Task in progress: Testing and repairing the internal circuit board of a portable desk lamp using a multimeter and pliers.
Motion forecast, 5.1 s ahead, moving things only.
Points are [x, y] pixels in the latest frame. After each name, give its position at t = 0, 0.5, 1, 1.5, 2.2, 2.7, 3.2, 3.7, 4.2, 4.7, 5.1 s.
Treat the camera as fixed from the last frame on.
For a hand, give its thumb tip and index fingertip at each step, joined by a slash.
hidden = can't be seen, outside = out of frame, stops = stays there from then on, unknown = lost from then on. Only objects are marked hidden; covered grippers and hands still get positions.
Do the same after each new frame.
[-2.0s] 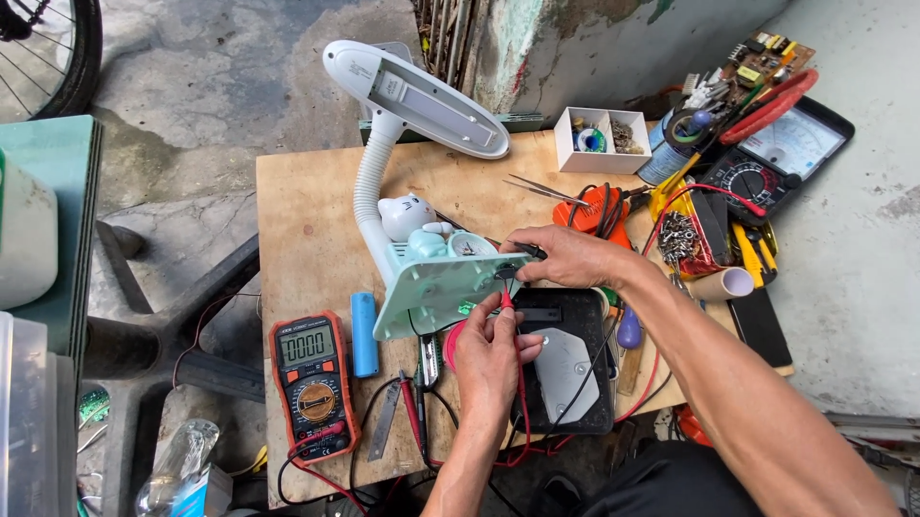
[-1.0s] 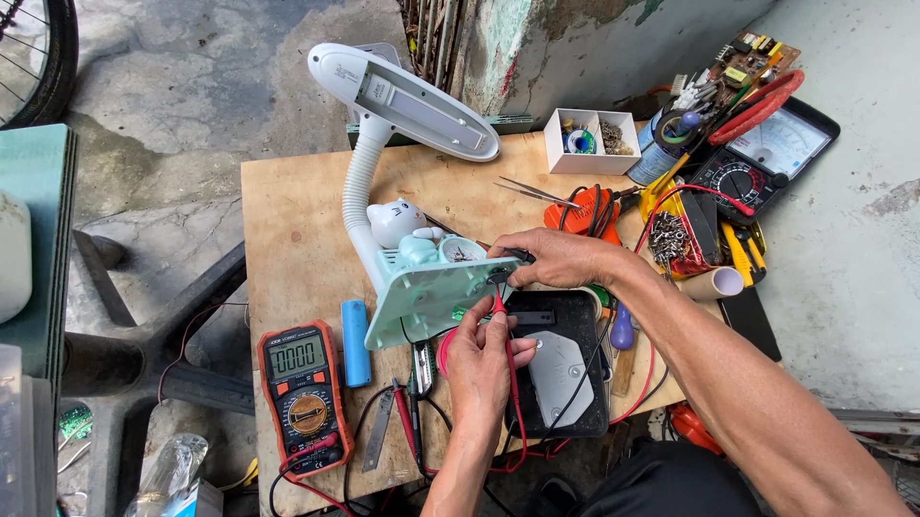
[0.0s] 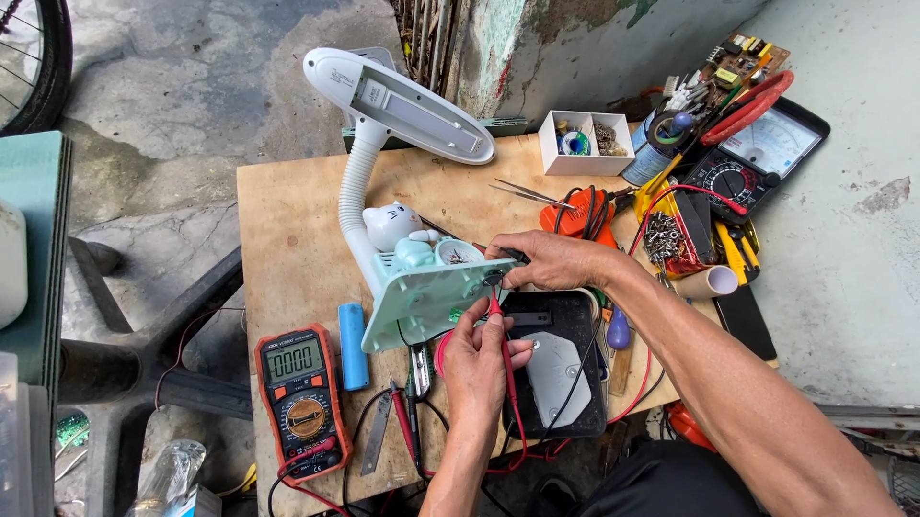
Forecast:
black multimeter probe: [515, 256] [516, 257] [552, 293] [533, 304] [535, 304] [533, 302] [533, 302] [528, 300] [528, 300] [531, 299] [523, 262]
right hand: [502, 285]/[495, 272] [503, 284]/[493, 271] [554, 287]/[540, 277] [520, 283]/[520, 272] [521, 282]/[520, 273] [521, 283]/[519, 273] [517, 280]/[514, 276] [518, 279]/[515, 277] [519, 277]/[515, 276] [521, 275]/[517, 281] [522, 287]/[499, 261]

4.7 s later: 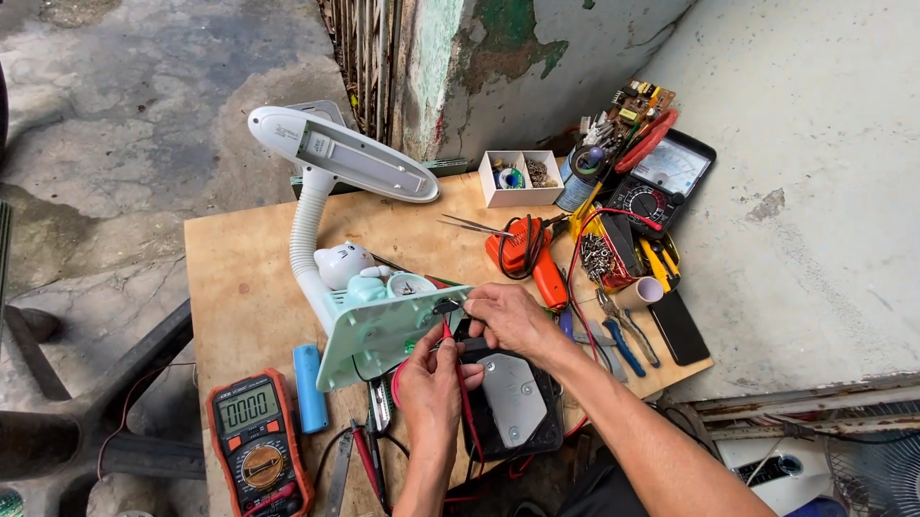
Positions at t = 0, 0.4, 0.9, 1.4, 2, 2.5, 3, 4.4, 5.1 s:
red multimeter probe: [448, 339] [448, 340] [448, 340] [447, 340] [450, 338] [450, 338] [451, 338] [447, 343] [490, 505]
black multimeter probe: [477, 325] [467, 290] [456, 288] [464, 282] [497, 335] [483, 328] [484, 328] [476, 283] [458, 286]
left hand: [446, 339]/[445, 324] [446, 340]/[446, 326] [446, 339]/[447, 325] [446, 340]/[446, 326] [446, 337]/[447, 324] [447, 338]/[447, 323] [448, 337]/[447, 323] [444, 346]/[444, 329] [490, 511]/[491, 489]
right hand: [466, 302]/[464, 309] [468, 313]/[445, 291] [458, 313]/[446, 297] [453, 307]/[442, 279] [470, 310]/[463, 304] [464, 306]/[461, 296] [464, 307]/[460, 299] [466, 309]/[450, 281] [454, 316]/[447, 303]

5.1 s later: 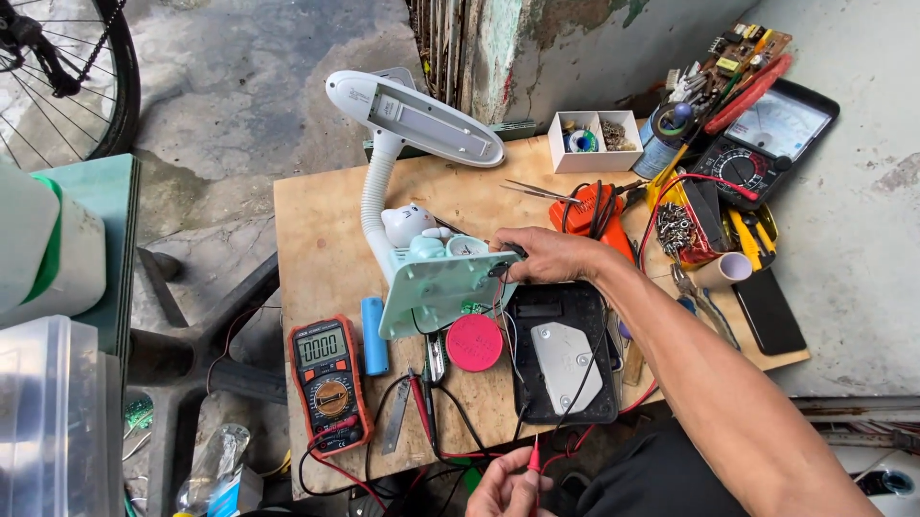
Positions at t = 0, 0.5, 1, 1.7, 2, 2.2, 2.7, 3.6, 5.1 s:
red multimeter probe: [533, 465] [520, 446] [483, 431] [503, 480] hidden hidden hidden [414, 403] [417, 402]
black multimeter probe: [515, 250] [588, 235] [596, 321] [518, 475] hidden hidden hidden [423, 402] [425, 402]
left hand: [533, 470]/[536, 451] [519, 455]/[525, 437] [494, 442]/[493, 423] [540, 480]/[522, 490] outside/[478, 488] [486, 513]/[483, 485] [502, 509]/[482, 497] [444, 426]/[419, 406] [438, 437]/[417, 409]
right hand: [509, 280]/[503, 267] [581, 262]/[564, 235] [568, 313]/[561, 315] outside/[879, 481] outside/[762, 492] [702, 514]/[690, 501] [682, 344]/[675, 350] [646, 501]/[629, 481] outside

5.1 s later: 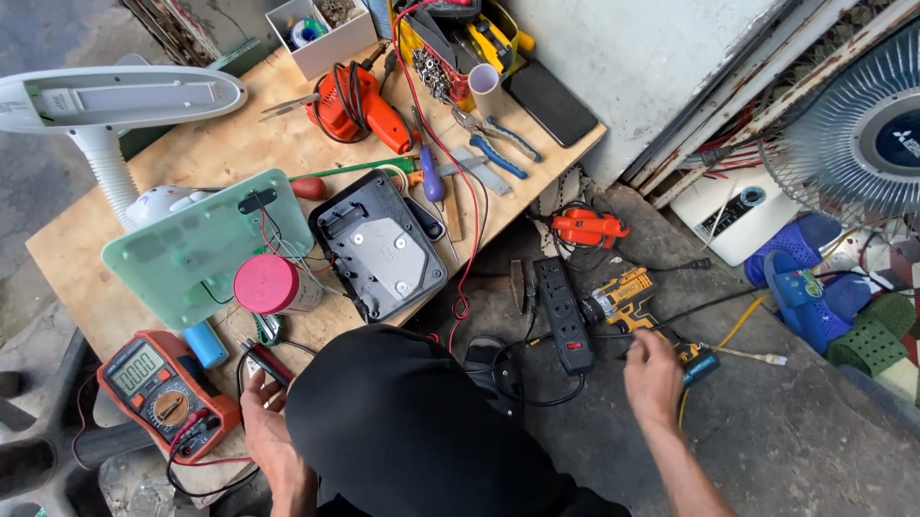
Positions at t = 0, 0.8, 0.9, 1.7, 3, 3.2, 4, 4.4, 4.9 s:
black lamp base cover with metal plate: [378, 247] [378, 247] [378, 247] [378, 247] [353, 262] [346, 267] [374, 244] stops
screwdriver with black and red handle: hidden hidden hidden hidden [380, 241] [380, 241] [543, 234] [357, 211] [325, 223]
left hand: [284, 385]/[263, 372] [311, 380]/[276, 379] [313, 379]/[278, 378] [305, 383]/[276, 376] [394, 338]/[347, 326] [382, 340]/[359, 332] [409, 307]/[391, 317] [380, 283]/[371, 294] [240, 229]/[226, 202]
right hand: [633, 347]/[633, 332] [556, 219]/[560, 213] [520, 198]/[524, 189] [519, 61]/[513, 67] [405, 308]/[399, 278] [396, 332]/[374, 287] [547, 236]/[540, 220] [379, 242]/[373, 214] [326, 237]/[329, 225]

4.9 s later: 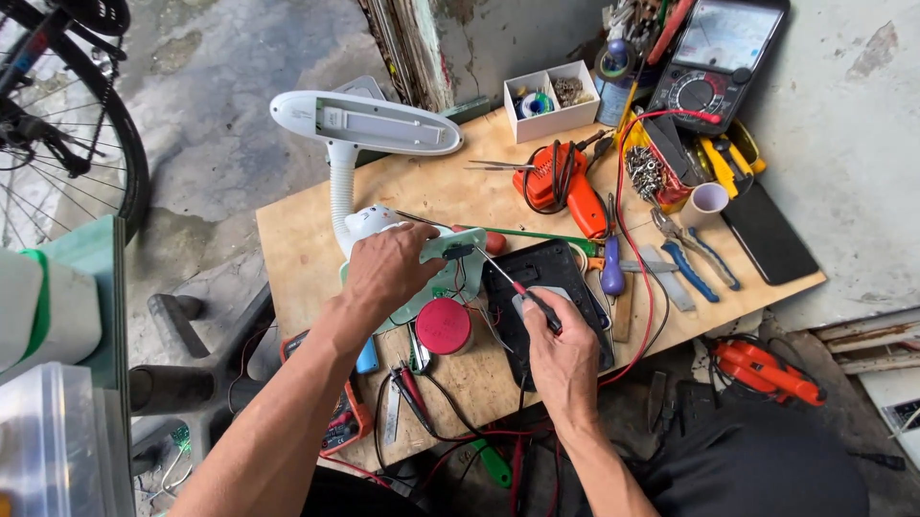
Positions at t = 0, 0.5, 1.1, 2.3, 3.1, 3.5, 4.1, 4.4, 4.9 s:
right hand: [525, 308]/[526, 294] [531, 305]/[528, 297] [531, 305]/[528, 297] [505, 296]/[510, 291] [505, 292]/[507, 290] [509, 280]/[509, 287] [514, 273]/[505, 284] [503, 278]/[506, 285] [507, 278]/[506, 290]

